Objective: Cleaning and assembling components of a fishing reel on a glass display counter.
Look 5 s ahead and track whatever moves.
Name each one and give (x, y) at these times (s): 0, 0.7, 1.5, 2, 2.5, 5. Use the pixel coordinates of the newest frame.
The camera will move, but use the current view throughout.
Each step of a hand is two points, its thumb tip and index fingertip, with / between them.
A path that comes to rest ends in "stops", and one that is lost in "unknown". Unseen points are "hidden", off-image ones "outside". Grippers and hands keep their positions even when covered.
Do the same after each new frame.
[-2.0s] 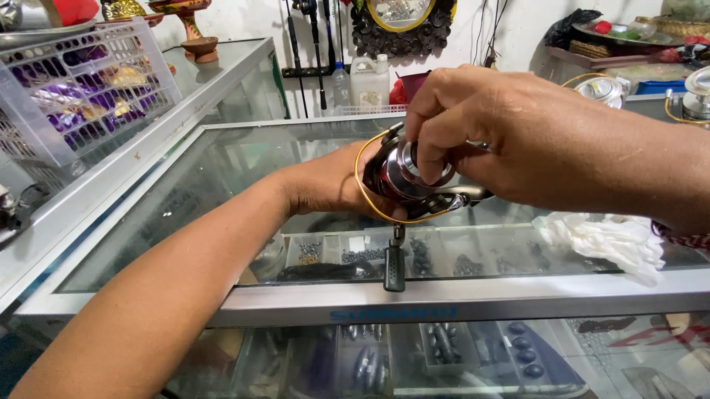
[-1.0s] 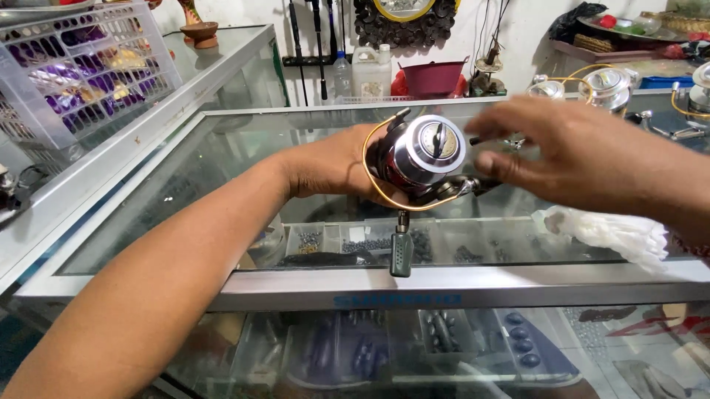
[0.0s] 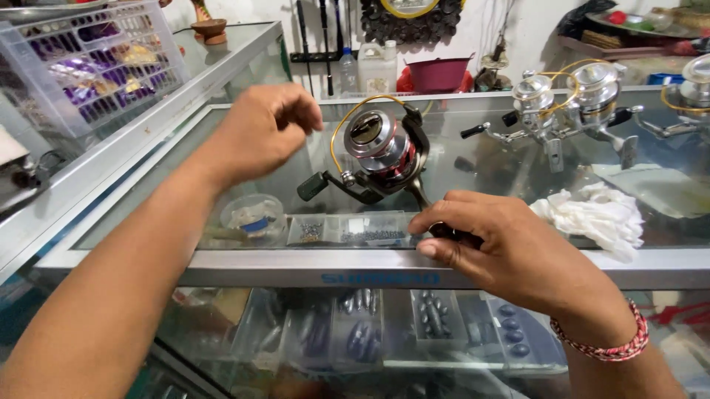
black and red spinning reel with gold bail: (380, 153) (582, 223) (675, 309) (675, 284) (646, 272) (622, 382)
left hand: (300, 136)/(322, 133) (387, 249)/(361, 217) outside/(421, 364) outside outside outside
right hand: (423, 245)/(410, 238) outside outside outside outside outside

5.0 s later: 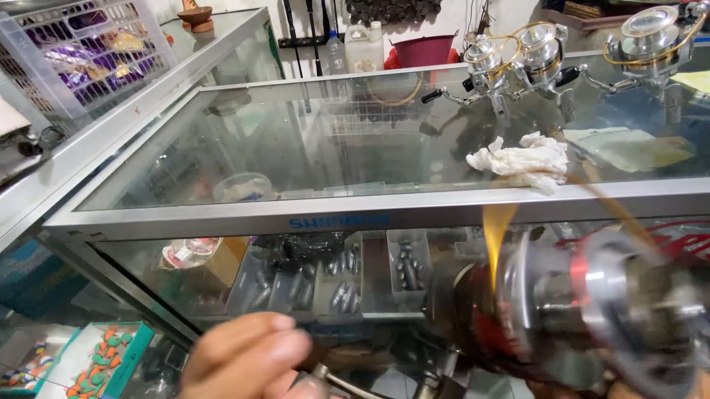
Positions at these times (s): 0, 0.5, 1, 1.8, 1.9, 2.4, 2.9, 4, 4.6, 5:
black and red spinning reel with gold bail: (555, 305) (447, 255) (538, 226) (406, 183) (397, 176) (342, 261) (387, 251) (273, 85) (211, 81) (208, 87)
left hand: (336, 373)/(293, 343) (391, 382)/outside (354, 311)/(346, 320) (329, 311)/(295, 252) (339, 290)/(291, 218) (355, 315)/(351, 192) (371, 297)/(401, 243) (281, 162)/(280, 124) (291, 222)/(282, 195) (291, 218)/(282, 192)
right hand: (619, 360)/(617, 358) (501, 387)/(529, 396) (609, 383)/outside (450, 354)/(445, 357) (448, 345)/(446, 353) outside/(391, 388) (442, 297)/(434, 269) (340, 200)/(326, 192) (240, 131)/(238, 135) (248, 136)/(239, 139)

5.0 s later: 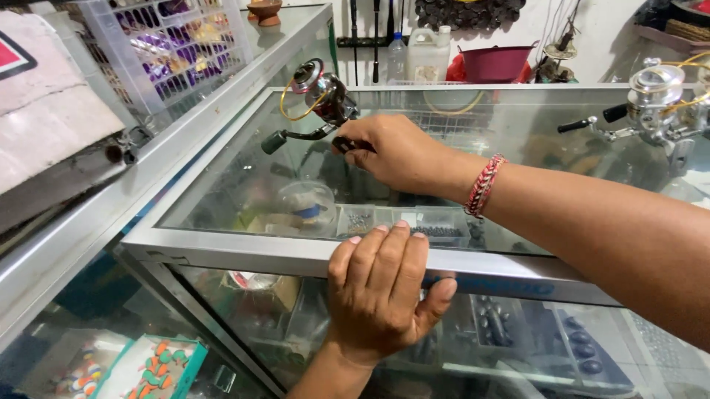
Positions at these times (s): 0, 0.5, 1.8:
black and red spinning reel with gold bail: (324, 98) (341, 100) (341, 100)
small silver spinning reel with gold bail: (658, 105) hidden (530, 133)
left hand: (450, 284)/(421, 240) (454, 285)/(425, 244) (484, 211)/(473, 212)
right hand: (354, 155)/(343, 158) (499, 116)/(496, 114) (570, 204)/(539, 208)

